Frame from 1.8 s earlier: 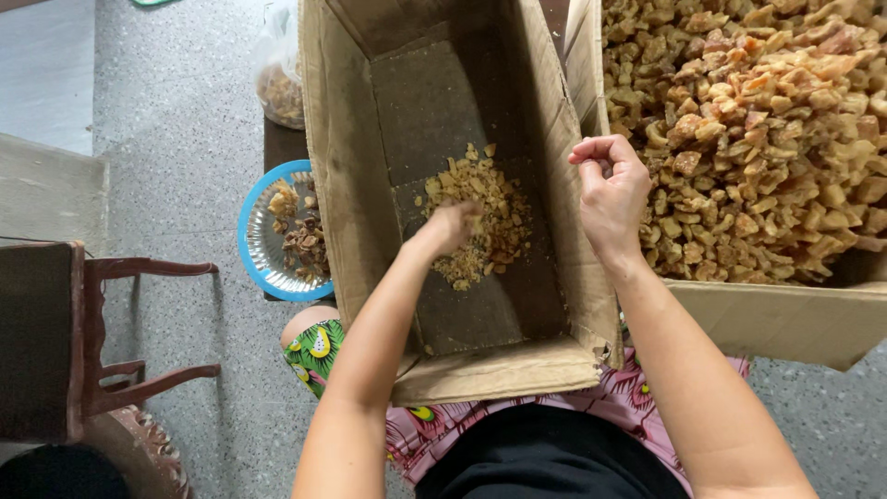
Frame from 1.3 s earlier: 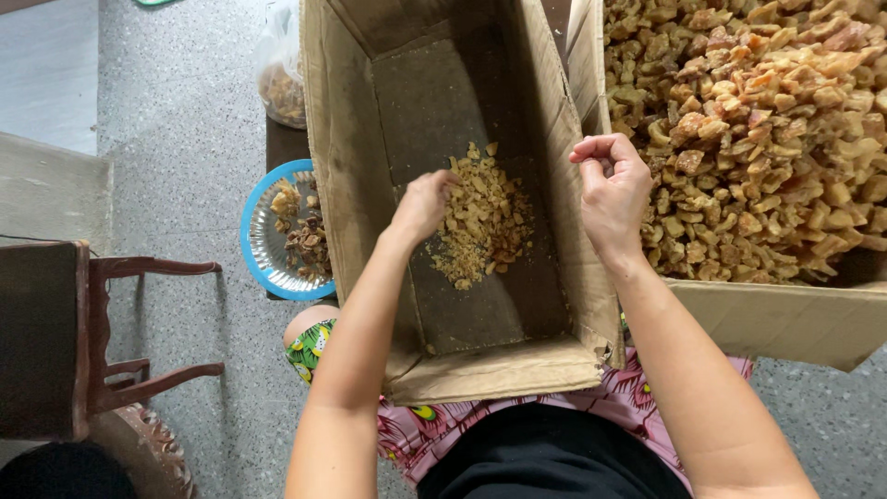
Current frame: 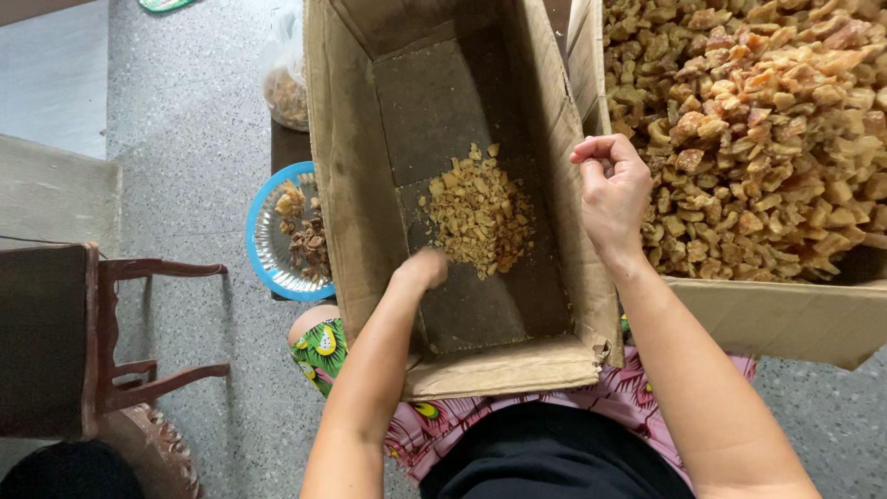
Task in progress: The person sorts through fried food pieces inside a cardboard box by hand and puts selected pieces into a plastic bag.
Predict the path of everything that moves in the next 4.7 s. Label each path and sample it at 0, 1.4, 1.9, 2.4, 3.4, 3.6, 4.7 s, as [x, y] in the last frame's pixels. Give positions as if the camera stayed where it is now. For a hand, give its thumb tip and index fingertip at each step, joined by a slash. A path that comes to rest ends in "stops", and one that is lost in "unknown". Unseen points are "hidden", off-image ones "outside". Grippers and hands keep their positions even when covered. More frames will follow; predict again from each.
clear plastic bag of fried bits: [287, 90] [287, 90] [287, 90] [293, 98] [418, 52] [432, 65] [443, 91]
left hand: [436, 271]/[436, 271] [422, 166]/[428, 175] [276, 56]/[198, 20] [252, 104]/[248, 108] outside [371, 17]/[356, 13] [383, 117]/[389, 90]
right hand: [586, 155]/[580, 153] [475, 190]/[464, 173] [488, 161]/[487, 149] [485, 145]/[484, 132] [430, 8]/outside [491, 38]/[467, 15] [434, 211]/[457, 177]

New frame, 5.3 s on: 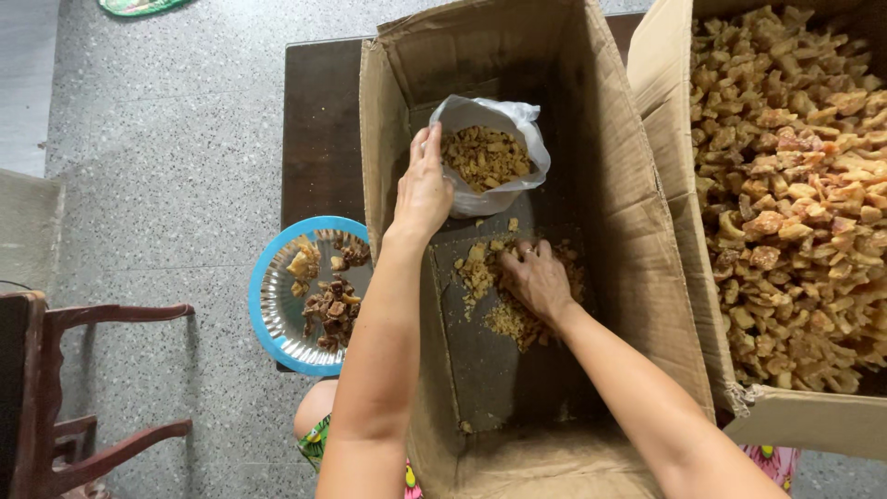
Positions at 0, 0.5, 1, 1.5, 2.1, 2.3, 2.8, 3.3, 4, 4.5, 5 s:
bunch of small fried crumbs: [516, 288] [524, 234] [521, 284] [521, 284] [508, 281] [511, 285] [509, 288] [518, 294] [511, 267] [506, 260] [508, 249]
left hand: [437, 181]/[432, 122] [443, 199]/[447, 117] [444, 195]/[437, 111] [447, 188]/[435, 104] [463, 246]/[451, 216] [481, 260]/[478, 225] [473, 272]/[449, 243] [487, 270]/[478, 248] [518, 310]/[518, 309] [482, 320]/[448, 257] [514, 270]/[495, 229]
right hand: [514, 274]/[508, 253] [516, 214]/[517, 202] [472, 120]/[472, 117] [510, 146]/[497, 130] [550, 242]/[546, 226] [531, 267]/[515, 249] [519, 258]/[503, 246] [517, 257]/[493, 242] [542, 306]/[544, 239] [561, 289]/[554, 219] [506, 274]/[513, 221]

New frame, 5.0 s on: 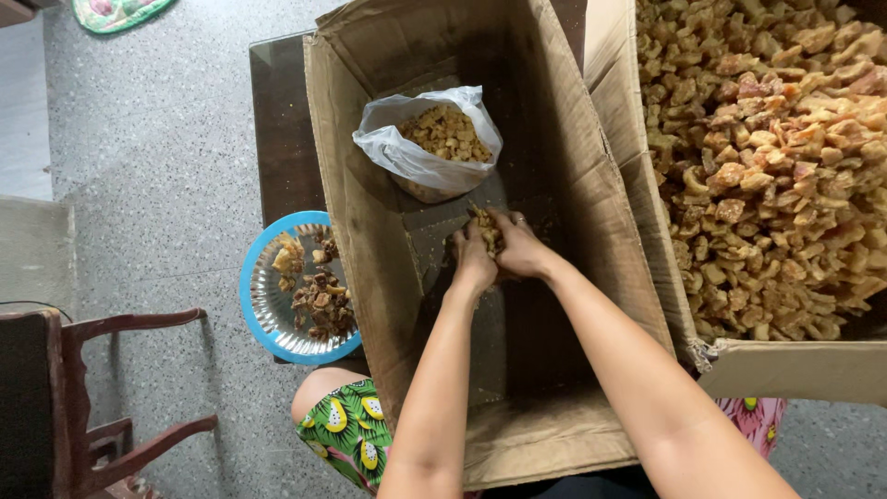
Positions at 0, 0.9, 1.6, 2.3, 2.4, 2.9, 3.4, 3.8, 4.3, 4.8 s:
clear plastic bag of fried bits: [434, 143] [434, 143] [444, 123] [432, 148] [433, 159] [433, 159] [433, 159] [435, 150] [447, 149] [450, 142]
bunch of small fried crumbs: [488, 233] [520, 250] [448, 177] [489, 253] [489, 253] [483, 252] [493, 263] [485, 249] [471, 234] [490, 227]
left hand: [497, 253]/[474, 214] [415, 131]/[394, 111] [424, 198]/[392, 136] [411, 173]/[377, 129] [401, 164]/[371, 144] [458, 244]/[430, 232] [470, 224]/[480, 200] [435, 197]/[446, 188] [419, 164]/[413, 153] [418, 187]/[395, 122]
right hand: [486, 258]/[489, 204] [530, 220]/[515, 224] [452, 146]/[436, 148] [489, 165]/[481, 161] [518, 193]/[514, 186] [488, 215]/[490, 191] [487, 297]/[504, 238] [466, 300]/[479, 241] [465, 245]/[464, 231] [480, 219]/[479, 222]

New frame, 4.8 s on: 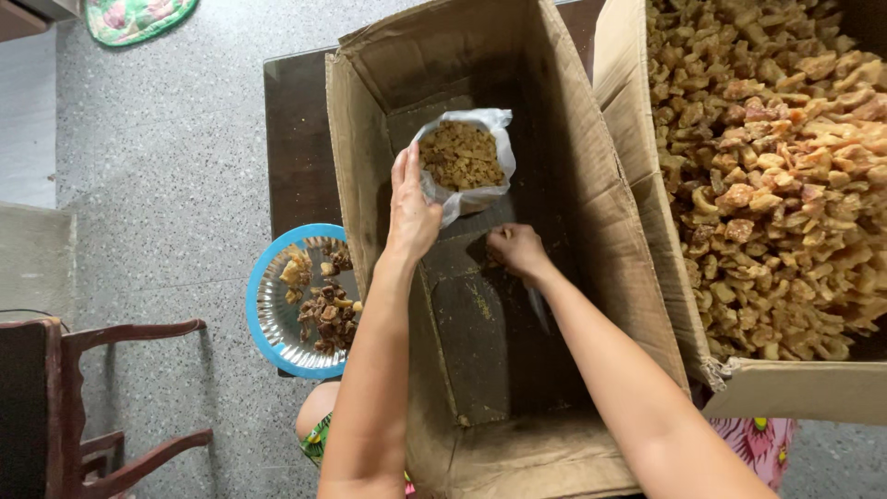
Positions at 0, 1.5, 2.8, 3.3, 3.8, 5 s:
bunch of small fried crumbs: [499, 245] [502, 257] [500, 260] [502, 260] [492, 273] [499, 253]
left hand: [431, 205]/[411, 140] [409, 191]/[386, 144] [408, 196]/[387, 152] [406, 196]/[388, 153] [407, 194]/[389, 154] [536, 311]/[543, 300]
right hand: [489, 237]/[487, 240] [501, 273]/[520, 242] [499, 279]/[500, 270] [504, 287]/[494, 275] [499, 264]/[484, 263] [602, 164]/[602, 142]

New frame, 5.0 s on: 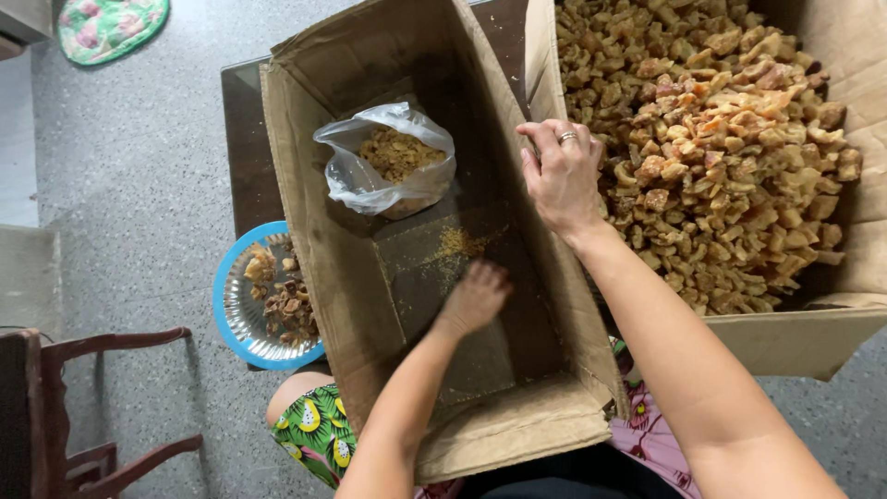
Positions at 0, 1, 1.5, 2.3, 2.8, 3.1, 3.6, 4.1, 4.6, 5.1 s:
bunch of small fried crumbs: [456, 245] [472, 234] [474, 238] [468, 244] [401, 166] [395, 155] hidden hidden hidden hidden
left hand: [497, 299]/[504, 287] [473, 236]/[471, 221] [475, 272]/[448, 223] [468, 250]/[463, 229] [397, 175]/[400, 154] [372, 151]/[379, 144] [380, 166]/[383, 137] [366, 186]/[360, 163] [374, 189]/[369, 168] [387, 190]/[386, 169]
right hand: [523, 150]/[520, 129] [521, 150]/[520, 132] [500, 271]/[488, 214] [472, 245]/[468, 231] [408, 171]/[403, 156] [408, 146]/[401, 137] [460, 166]/[451, 163] [446, 264]/[445, 254] [476, 260]/[476, 230] [469, 253]/[455, 231]

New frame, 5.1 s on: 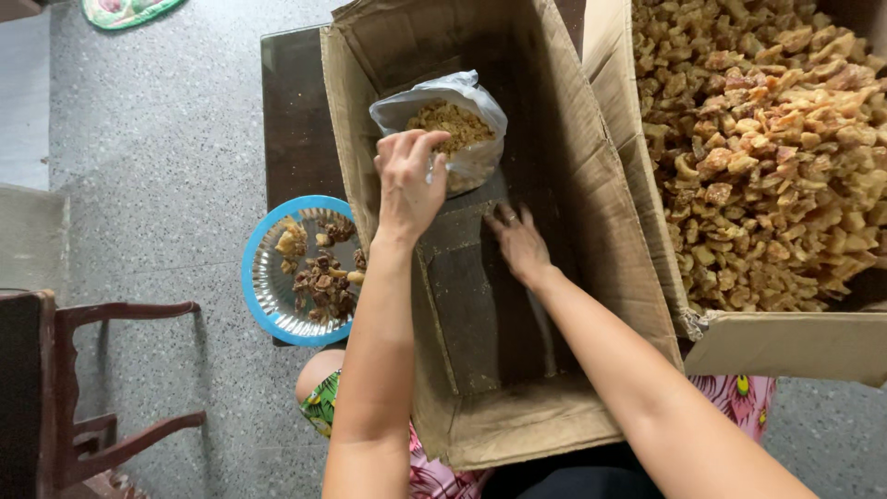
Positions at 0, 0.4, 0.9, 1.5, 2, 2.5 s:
clear plastic bag of fried bits: [448, 133] [448, 133] [435, 133] [427, 138] [442, 126] [232, 38]
left hand: [442, 158]/[444, 136] [433, 159]/[439, 147] [406, 151]/[401, 129] [419, 149]/[379, 126] [427, 131]/[406, 94] outside
right hand: [503, 234]/[491, 211] [506, 243]/[502, 237] [442, 121]/[426, 104] [417, 127]/[424, 116] [490, 72]/[480, 56] outside

